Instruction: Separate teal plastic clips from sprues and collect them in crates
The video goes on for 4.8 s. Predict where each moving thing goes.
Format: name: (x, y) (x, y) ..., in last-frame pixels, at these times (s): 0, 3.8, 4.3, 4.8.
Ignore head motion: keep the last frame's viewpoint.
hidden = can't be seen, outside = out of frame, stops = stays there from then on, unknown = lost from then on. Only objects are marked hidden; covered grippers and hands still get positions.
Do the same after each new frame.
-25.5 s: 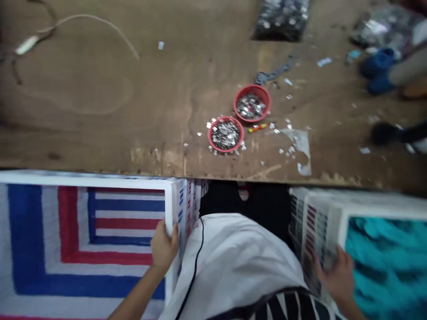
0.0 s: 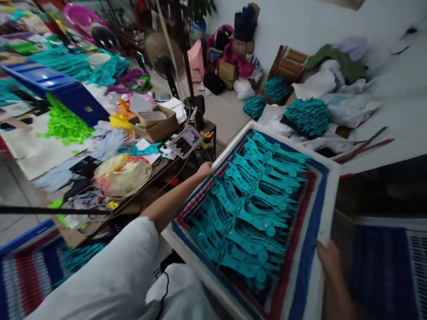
white crate of teal plastic clips: (248, 213) (221, 185) stops

